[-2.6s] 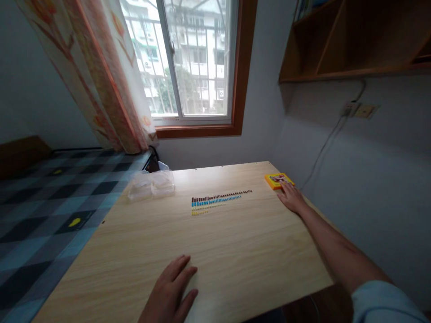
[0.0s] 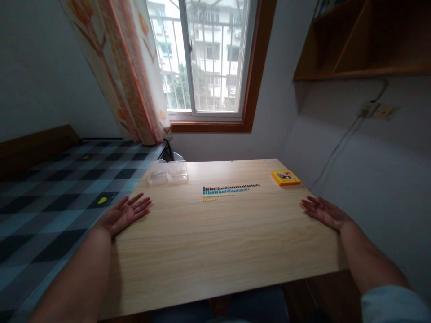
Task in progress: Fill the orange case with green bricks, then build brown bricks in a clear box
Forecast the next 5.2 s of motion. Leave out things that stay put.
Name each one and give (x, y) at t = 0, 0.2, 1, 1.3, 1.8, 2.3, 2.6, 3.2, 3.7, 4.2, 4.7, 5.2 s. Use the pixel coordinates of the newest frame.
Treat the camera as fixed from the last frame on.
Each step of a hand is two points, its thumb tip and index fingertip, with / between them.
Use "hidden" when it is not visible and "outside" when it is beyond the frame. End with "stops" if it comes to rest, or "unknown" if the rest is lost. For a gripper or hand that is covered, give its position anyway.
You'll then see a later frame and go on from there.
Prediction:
clear plastic box with hinged lid: (177, 172) (177, 172) (177, 172) (177, 172) (177, 172) (177, 172) (177, 172) (177, 171) (178, 172) (200, 177) (221, 224) (225, 225)
left hand: (131, 199)/(142, 194) (133, 198)/(145, 196) (129, 200)/(142, 197) (131, 199)/(144, 196) (148, 201)/(149, 197) (171, 198)/(173, 198) (176, 187)/(178, 182) (179, 182)/(180, 177) (181, 183)/(180, 183) (203, 193)/(207, 192) (223, 248)/(224, 249) (228, 252)/(229, 248)
right hand: (315, 197)/(307, 199) (314, 199)/(307, 199) (316, 200)/(308, 199) (315, 201)/(308, 199) (313, 201)/(305, 201) (315, 203)/(307, 200) (308, 205)/(299, 203) (306, 203)/(297, 203) (305, 200)/(293, 198) (290, 209)/(282, 209) (240, 224)/(239, 225) (232, 230)/(229, 233)

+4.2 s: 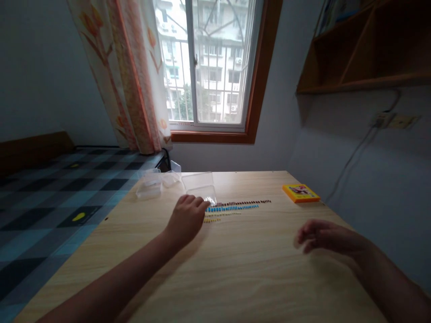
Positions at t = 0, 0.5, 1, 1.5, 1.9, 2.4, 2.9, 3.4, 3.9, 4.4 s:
clear plastic box with hinged lid: (201, 190) (227, 256) (232, 257) (231, 258) (232, 257) (231, 261) stops
left hand: (204, 210)/(208, 209) (230, 296)/(231, 297) (236, 301)/(237, 295) (234, 294)/(238, 290) (241, 291)/(238, 297) (239, 290)/(234, 297) (197, 206)/(201, 206) (201, 204)/(206, 204) (201, 203)/(202, 203) (200, 202)/(200, 201)
right hand: (321, 236)/(308, 236) (256, 261)/(253, 261) (243, 267)/(239, 272) (243, 269)/(238, 270) (246, 275)/(240, 278) (246, 278)/(235, 277) (248, 278)/(237, 279) (246, 279)/(240, 279) (253, 268)/(247, 269) (255, 263)/(248, 261)

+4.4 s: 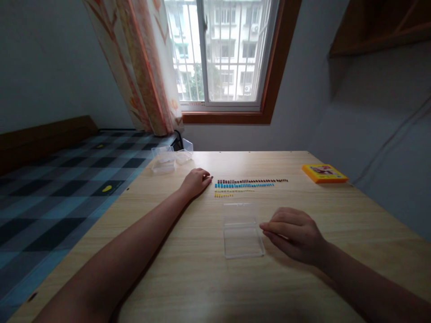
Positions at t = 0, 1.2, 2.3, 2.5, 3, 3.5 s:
clear plastic box with hinged lid: (242, 231) (242, 231) (242, 239) stops
long brown brick: (211, 179) (234, 238) (238, 251) (238, 251) (239, 254) (230, 243)
left hand: (210, 179)/(211, 178) (234, 247)/(236, 239) (237, 267)/(241, 228) (237, 274)/(241, 230) (237, 283)/(242, 229) (237, 283)/(243, 231)
right hand: (267, 233)/(260, 231) (256, 249)/(252, 251) (253, 261)/(255, 267) (254, 262)/(251, 267) (250, 264)/(244, 263) (241, 266)/(238, 254)

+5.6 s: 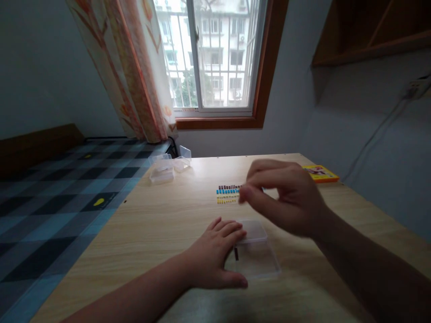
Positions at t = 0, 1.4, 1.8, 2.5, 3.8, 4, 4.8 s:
small brown brick: (220, 188) (221, 186) (221, 182) (225, 180) (246, 251) (246, 251) (241, 248)
right hand: (241, 191)/(242, 206) (221, 182)/(219, 182) (223, 182)/(221, 181) (225, 181)/(224, 180) (251, 255)/(256, 257) (255, 254)/(257, 260) (249, 251)/(257, 260)

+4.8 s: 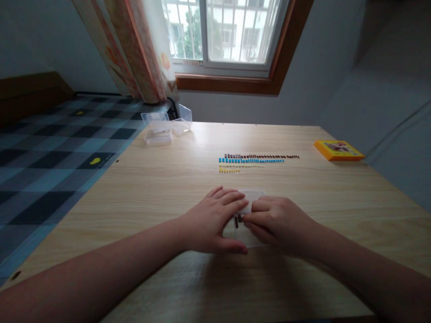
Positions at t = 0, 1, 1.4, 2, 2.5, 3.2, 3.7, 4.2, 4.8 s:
small brown brick: (226, 156) (226, 156) (226, 156) (226, 156) (224, 155) (222, 154) (220, 151) (257, 210) (249, 224)
right hand: (248, 222)/(255, 231) (247, 222)/(257, 230) (253, 215)/(248, 219) (228, 152)/(226, 154) (225, 152)/(223, 152) (223, 155)/(222, 153) (218, 153)/(221, 152) (259, 210)/(254, 211) (257, 228)/(258, 235)

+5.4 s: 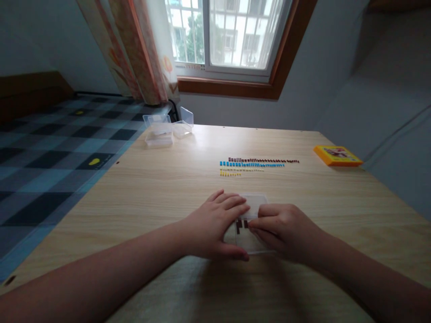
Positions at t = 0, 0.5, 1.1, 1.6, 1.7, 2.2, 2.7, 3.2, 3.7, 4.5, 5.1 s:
small brown brick: (230, 160) (230, 160) (230, 160) (230, 160) (230, 160) (230, 160) (226, 157) (227, 157) (260, 183) (256, 231) (249, 223)
right hand: (255, 229)/(256, 237) (253, 228)/(254, 237) (253, 228)/(249, 234) (256, 223)/(251, 229) (260, 209)/(254, 214) (231, 153)/(230, 156) (225, 152)/(227, 152) (226, 156)/(227, 156) (262, 184)/(260, 183) (266, 232)/(265, 240) (257, 228)/(260, 236)

